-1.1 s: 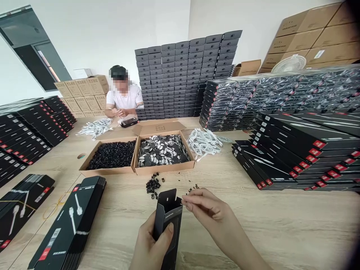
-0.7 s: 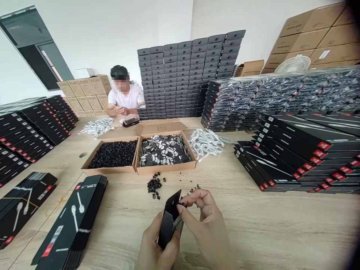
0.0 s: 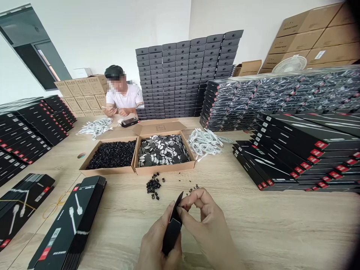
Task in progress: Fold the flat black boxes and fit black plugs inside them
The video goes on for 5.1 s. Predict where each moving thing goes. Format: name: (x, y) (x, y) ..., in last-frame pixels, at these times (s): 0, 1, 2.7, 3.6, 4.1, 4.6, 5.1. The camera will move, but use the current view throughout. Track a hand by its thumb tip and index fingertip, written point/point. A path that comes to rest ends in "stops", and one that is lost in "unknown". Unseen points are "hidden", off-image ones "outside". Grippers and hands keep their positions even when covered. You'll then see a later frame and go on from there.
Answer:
black cable packaging box: (172, 227) (172, 235) (260, 161) (255, 156) stops
black cable packaging box: (64, 223) (64, 223) hidden (180, 226) (177, 223) (166, 217) (164, 222)
left hand: (173, 230)/(172, 202) (177, 239)/(173, 210) unknown
right hand: (181, 207)/(189, 207) (174, 212)/(183, 214) (266, 166)/(278, 163) (183, 201)/(182, 194) (184, 197)/(180, 185) (175, 222)/(173, 230) (177, 229)/(173, 205)

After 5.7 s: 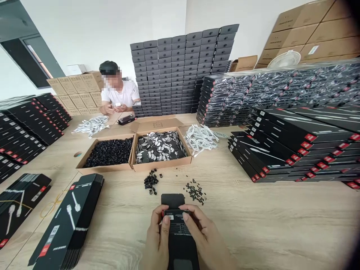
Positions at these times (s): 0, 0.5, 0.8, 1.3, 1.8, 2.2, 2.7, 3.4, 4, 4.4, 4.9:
black cable packaging box: (180, 240) (180, 241) (179, 242) (180, 244) (179, 244) (175, 245) (172, 245) (174, 239) (173, 237) (173, 237) (163, 237)
left hand: (165, 212)/(166, 206) (174, 216)/(170, 210) (169, 214)/(170, 211) (168, 219)/(163, 207) (165, 218)/(160, 205) (162, 216)/(159, 203) (161, 210)/(160, 204) (166, 236)/(178, 229) (179, 220)/(182, 215) (180, 219)/(179, 219) (167, 217)/(169, 216)
right hand: (183, 211)/(178, 205) (184, 196)/(177, 191) (174, 199)/(167, 203) (174, 208)/(167, 207) (175, 207)/(164, 201) (172, 211)/(160, 204) (170, 203)/(168, 204) (178, 214)/(173, 198) (178, 197)/(176, 191) (179, 202)/(176, 204) (192, 186)/(192, 193)

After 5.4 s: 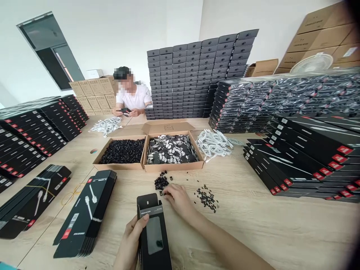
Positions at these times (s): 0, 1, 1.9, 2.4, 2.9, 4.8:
black cable packaging box: (154, 235) (177, 212) (184, 213) (180, 212) (187, 221) (272, 155)
black cable packaging box: (83, 212) (83, 212) (83, 212) (83, 212) (83, 212) (112, 208)
small black plastic plug: (161, 193) (184, 199) (189, 198) hidden hidden hidden
left hand: (150, 211)/(152, 209) (178, 211)/(173, 196) (184, 215)/(184, 200) (185, 210)/(181, 199) (186, 210)/(179, 197) (108, 194)/(86, 193)
right hand: (166, 195)/(163, 196) (185, 201)/(184, 199) (194, 199)/(193, 203) (189, 200)/(187, 199) (185, 193)/(191, 190) (221, 192)/(216, 182)

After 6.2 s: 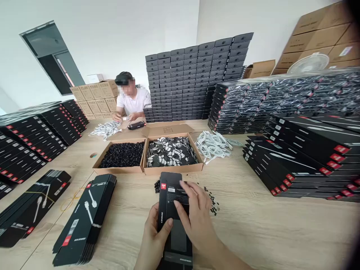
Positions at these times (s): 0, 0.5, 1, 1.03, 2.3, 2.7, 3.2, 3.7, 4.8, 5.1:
black cable packaging box: (174, 221) (184, 230) (184, 226) (183, 225) (169, 223) (186, 235) (193, 242) (191, 244) (200, 252) (198, 251)
left hand: (171, 216)/(168, 202) (184, 233)/(165, 200) (177, 217)/(172, 199) (175, 216)/(172, 200) (155, 198)/(156, 193) (172, 215)/(161, 200) (182, 224)/(173, 214) (179, 219)/(179, 222) (192, 226)/(180, 217) (189, 223)/(177, 216)
right hand: (177, 200)/(179, 182) (178, 195)/(182, 203) (180, 186)/(177, 177) (183, 186)/(181, 174) (180, 244)/(171, 230) (189, 212)/(187, 196) (191, 216)/(188, 213) (194, 220)/(186, 216) (190, 216)/(182, 212) (191, 215)/(178, 210)

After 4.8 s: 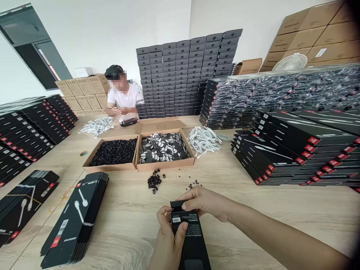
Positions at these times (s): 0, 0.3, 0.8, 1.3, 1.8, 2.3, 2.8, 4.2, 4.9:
black cable packaging box: (190, 240) (188, 241) (188, 240) (188, 241) (190, 242) (192, 244) (185, 240) (176, 215) (179, 234)
left hand: (184, 217)/(173, 209) (180, 215)/(170, 209) (179, 213)/(171, 207) (177, 212)/(173, 208) (183, 214)/(178, 211) (184, 215)/(178, 216) (178, 213)/(170, 204) (151, 210)/(146, 202) (181, 239)/(183, 235)
right hand: (182, 207)/(174, 205) (183, 207)/(170, 202) (185, 207)/(172, 202) (183, 208)/(172, 205) (175, 199)/(179, 209) (173, 202)/(180, 209) (183, 208)/(180, 204) (192, 197)/(193, 193) (186, 195)/(180, 190)

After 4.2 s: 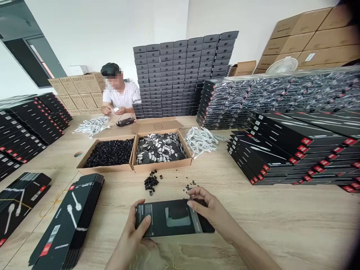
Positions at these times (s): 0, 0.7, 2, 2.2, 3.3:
black cable packaging box: (173, 218) (176, 238) (155, 233) (153, 230) (166, 209)
small black plastic plug: hidden hidden (161, 177) (160, 175) (172, 189)
left hand: (148, 213)/(143, 205) (179, 243)/(180, 238) (153, 209)/(154, 203) (151, 209)/(152, 202) (174, 208)/(170, 196)
right hand: (189, 199)/(190, 194) (184, 197)/(178, 191) (175, 180)/(166, 182) (165, 176)/(157, 178) (173, 193)/(175, 192)

